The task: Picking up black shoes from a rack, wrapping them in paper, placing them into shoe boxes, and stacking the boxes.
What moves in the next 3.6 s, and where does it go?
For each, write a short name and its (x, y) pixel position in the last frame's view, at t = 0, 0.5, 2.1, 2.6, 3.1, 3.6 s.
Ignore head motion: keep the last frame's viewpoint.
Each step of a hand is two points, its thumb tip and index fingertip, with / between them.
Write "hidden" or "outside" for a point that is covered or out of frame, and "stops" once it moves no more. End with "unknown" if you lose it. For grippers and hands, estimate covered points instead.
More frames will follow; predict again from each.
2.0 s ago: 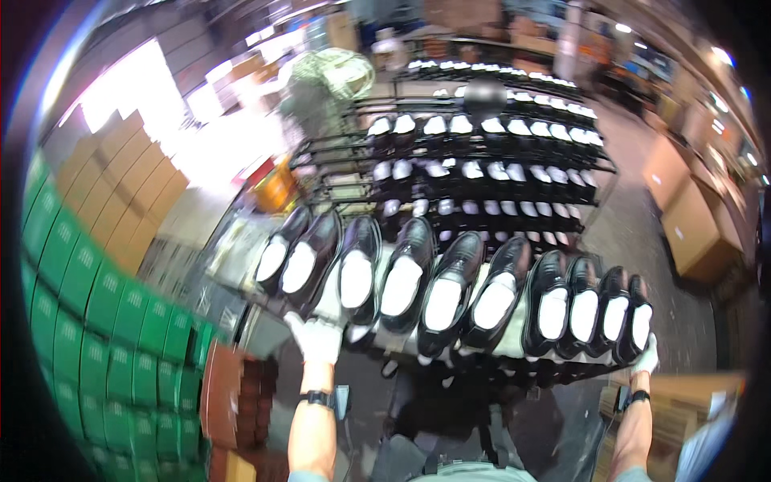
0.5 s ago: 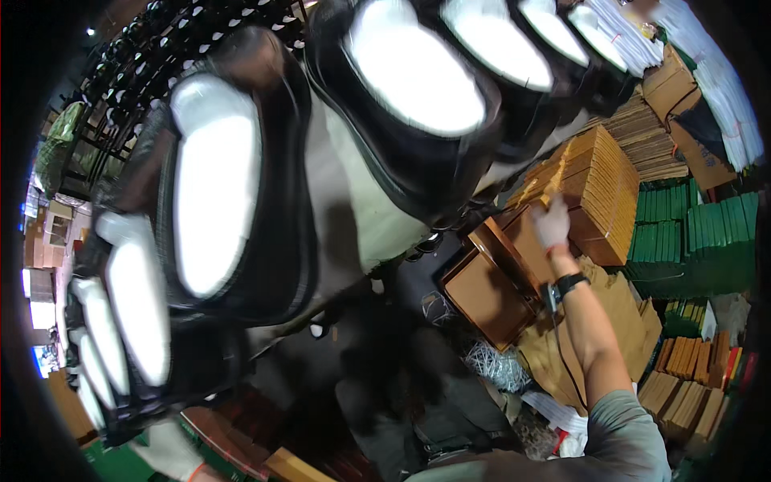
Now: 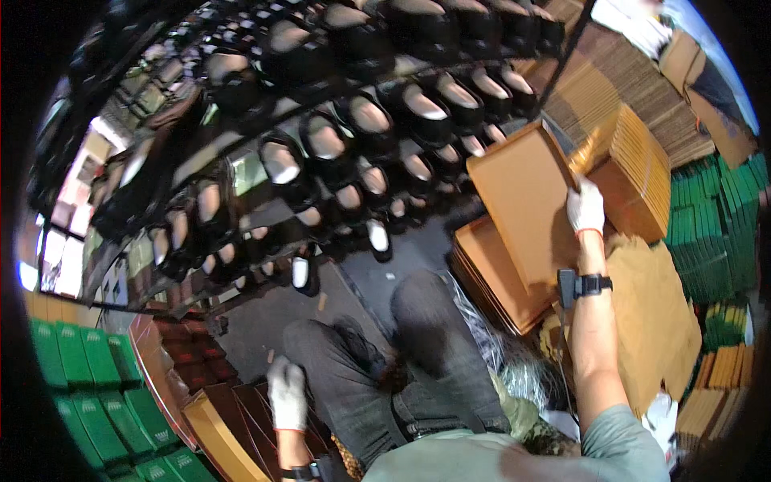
stool with beaded cover: hidden (373, 473) (373, 456) (365, 454) (353, 453) (338, 450)
orange patterned box lid: (528, 211) (516, 262) stops
dark brown shoe box: (229, 440) (229, 440) (229, 440) (229, 440) (209, 380) (313, 342)
brown wrapping paper sheet: (644, 319) (644, 319) (644, 319) (644, 319) (644, 319) (590, 345)
left hand: (294, 370)/(285, 360) (352, 457)/(351, 447) outside (240, 453)/(239, 444) (222, 402)/(196, 393) (334, 446)/(347, 440)
right hand: (572, 188)/(571, 169) (480, 361)/(477, 352) outside (270, 478)/(259, 461) (469, 371)/(462, 340) (595, 305)/(593, 295)

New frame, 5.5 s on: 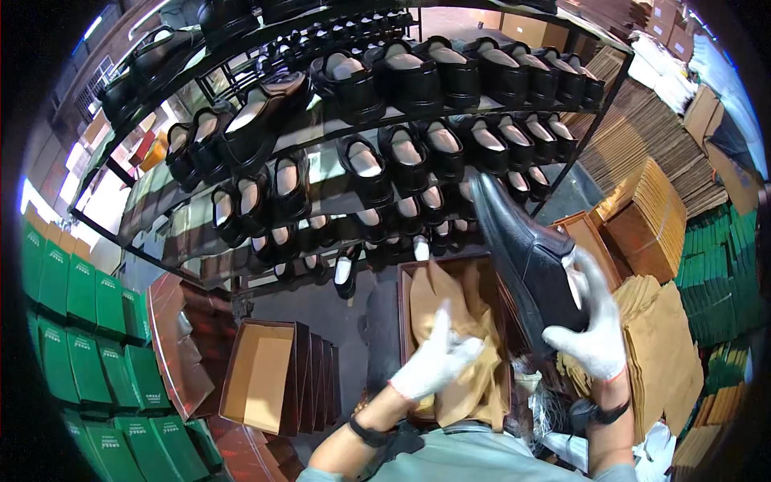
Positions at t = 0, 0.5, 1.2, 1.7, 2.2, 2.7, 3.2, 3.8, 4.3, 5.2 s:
orange patterned box lid: (547, 266) (547, 266) (569, 239) (453, 359) (455, 339) (464, 321) (464, 321) hidden hidden hidden
dark brown shoe box: (453, 343) (466, 334) (461, 327) (450, 366) (447, 353) (460, 335) (460, 335) hidden hidden hidden
dark brown shoe box: (263, 376) (263, 376) (263, 376) (263, 376) (263, 376) (263, 342) (263, 305) (520, 311) stops
brown wrapping paper sheet: (455, 337) (457, 354) (445, 367) hidden hidden hidden hidden hidden hidden hidden
brown wrapping paper sheet: (660, 349) (660, 349) (660, 349) (660, 349) (660, 349) (660, 349) (665, 341) (642, 320) (456, 283) (428, 346)
black leather shoe: (530, 265) (483, 320) (484, 311) hidden hidden hidden hidden hidden hidden hidden
black leather shoe: outside outside outside outside outside outside outside outside outside (558, 221)
left hand: (475, 347)/(450, 312) (492, 418)/(484, 390) (470, 299)/(454, 264) (418, 343)/(412, 314) (388, 311)/(397, 277) (317, 332)/(301, 317) (301, 382)/(308, 371) (614, 326)/(592, 288) (389, 326)/(393, 319) (469, 350)/(456, 325)
right hand: (547, 335)/(560, 278) (473, 305)/(453, 275) (586, 284)/(586, 283) (485, 351)/(502, 290) (475, 300)/(483, 263) (597, 294)/(599, 281) (651, 354)/(652, 359) (643, 239)/(630, 232) outside (586, 322)/(607, 210)

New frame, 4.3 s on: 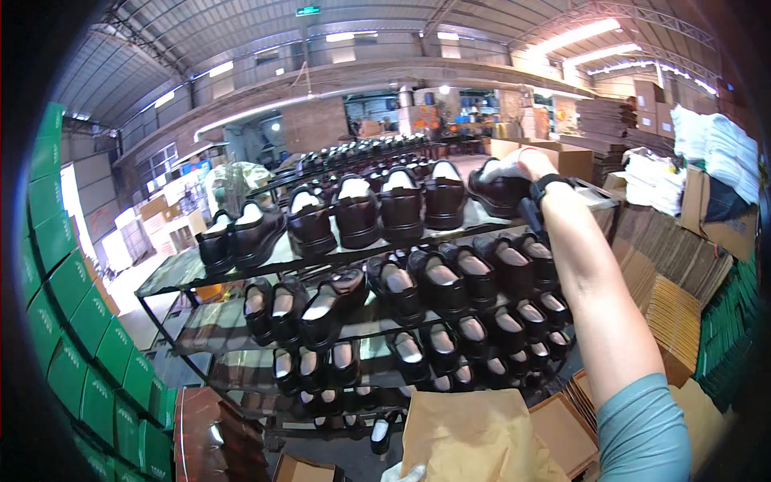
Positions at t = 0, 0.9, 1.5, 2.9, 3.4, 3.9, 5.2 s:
orange patterned box lid: (561, 436) (561, 436) (561, 436) outside (512, 457) (575, 132) hidden
dark brown shoe box: hidden hidden hidden hidden hidden (572, 250) (553, 202)
dark brown shoe box: (511, 453) (511, 453) outside outside (510, 469) (572, 178) hidden
dark brown shoe box: (301, 471) (301, 471) (301, 471) (301, 471) (301, 471) hidden (480, 456)
brown wrapping paper sheet: (472, 440) (450, 481) outside hidden hidden hidden hidden
black leather shoe: (525, 190) (539, 395) (467, 446) hidden hidden hidden hidden
left hand: (422, 468)/(425, 464) (479, 481)/(473, 467) outside outside/(432, 455) (457, 418)/(463, 414) (514, 153)/(527, 160) outside/(429, 481)
right hand: (482, 179)/(498, 174) (547, 452)/(568, 383) (466, 441)/(438, 410) (527, 475)/(535, 428) (557, 448)/(560, 405) (631, 134)/(608, 132) (654, 449)/(655, 450)

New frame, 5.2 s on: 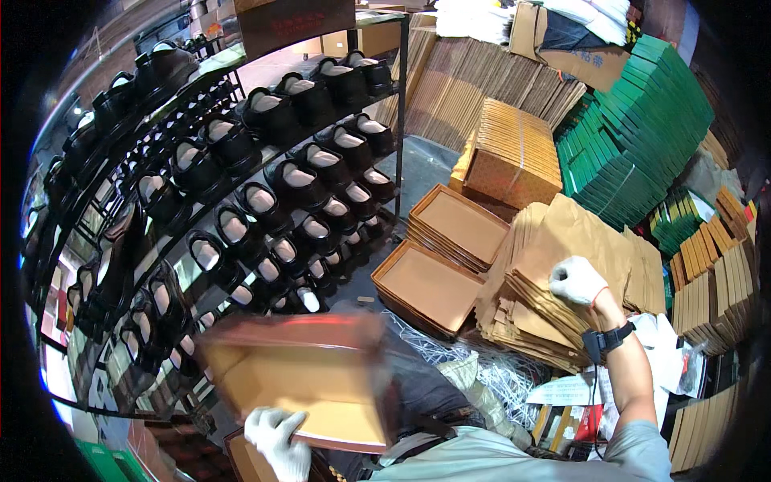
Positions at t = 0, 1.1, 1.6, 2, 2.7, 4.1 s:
dark brown shoe box: (299, 380) hidden hidden hidden (349, 453) (349, 453)
brown wrapping paper sheet: (578, 259) (309, 366) (283, 394) (288, 397) (271, 376) (268, 394)
black leather shoe: (166, 70) (131, 119) (166, 97) (177, 80) (333, 307) (380, 294)
black leather shoe: (120, 102) (120, 102) (105, 141) (96, 159) (338, 425) (323, 388)
left hand: (300, 425)/(299, 415) (288, 423)/(288, 414) (264, 436)/(271, 431) (255, 440)/(258, 429) (266, 424)/(246, 415) (327, 399)/(312, 387)
right hand: (556, 287)/(559, 287) (77, 134)/(111, 101) (92, 134)/(126, 90) (147, 90)/(143, 86) (335, 357)/(344, 302) (410, 325)/(390, 301)

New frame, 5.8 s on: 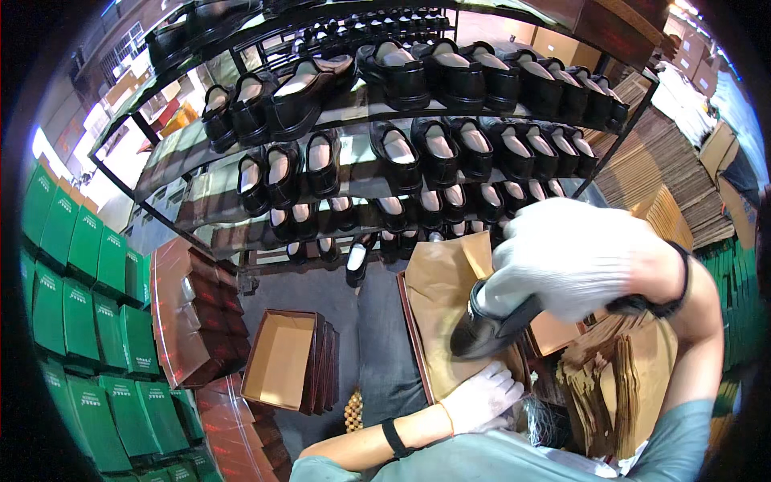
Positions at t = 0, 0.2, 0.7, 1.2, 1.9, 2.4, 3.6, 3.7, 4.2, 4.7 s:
orange patterned box lid: (557, 328) (557, 328) (546, 288) (480, 323) (496, 336) (664, 140) hidden hidden hidden hidden
dark brown shoe box: (458, 337) (462, 332) (462, 319) (465, 326) (488, 347) (637, 164) hidden hidden hidden hidden
dark brown shoe box: (279, 359) (279, 359) (279, 359) (279, 359) (279, 359) hidden (282, 324) (275, 327) (491, 304) hidden
brown wrapping paper sheet: (448, 307) (446, 342) (458, 346) hidden hidden hidden hidden hidden hidden hidden
brown wrapping paper sheet: (655, 367) (655, 367) (655, 367) (655, 367) (655, 367) (655, 367) (657, 337) (655, 336) (644, 320) (478, 326)
left hand: (508, 419)/(512, 386) (485, 407)/(490, 394) (484, 295)/(475, 258) (449, 385)/(415, 339) (463, 276)/(454, 255) (661, 189)/(591, 69) (306, 340)/(299, 337) (296, 338)/(290, 335) (416, 347)/(434, 338) (414, 322)/(410, 316)
right hand: (539, 294)/(495, 282) (456, 290)/(449, 282) (540, 322)/(538, 310) (537, 351)/(547, 322) (535, 280)/(535, 264) (662, 256)/(660, 214) (636, 342)/(639, 343) (637, 340)/(637, 340) (660, 302)/(658, 305) (386, 60)/(403, 32)

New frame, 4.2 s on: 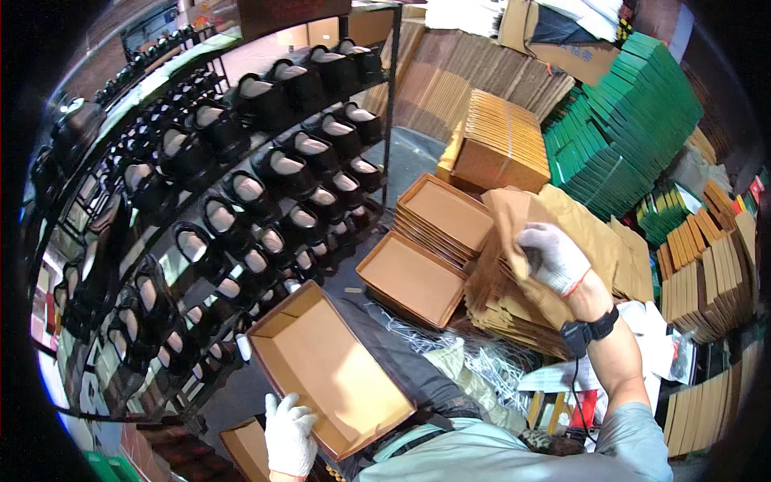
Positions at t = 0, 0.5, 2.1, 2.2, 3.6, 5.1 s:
orange patterned box lid: (411, 278) hidden hidden hidden (357, 370) hidden
dark brown shoe box: (328, 368) hidden (318, 414) (318, 414) (337, 393) (202, 131)
brown wrapping paper sheet: (524, 247) (342, 384) (306, 412) (324, 408) (330, 415) hidden
black leather shoe: (73, 145) (73, 145) (344, 349) (339, 350) hidden hidden
left hand: (307, 432)/(315, 417) (279, 423)/(279, 415) (298, 418)/(301, 407) (324, 407)/(325, 395) (368, 458)/(310, 431) (247, 465)/(120, 306)
right hand: (520, 233)/(519, 237) (70, 296)/(71, 246) (361, 413)/(339, 369) (359, 412)/(331, 355) (447, 389)/(440, 350) (438, 222)/(384, 78)

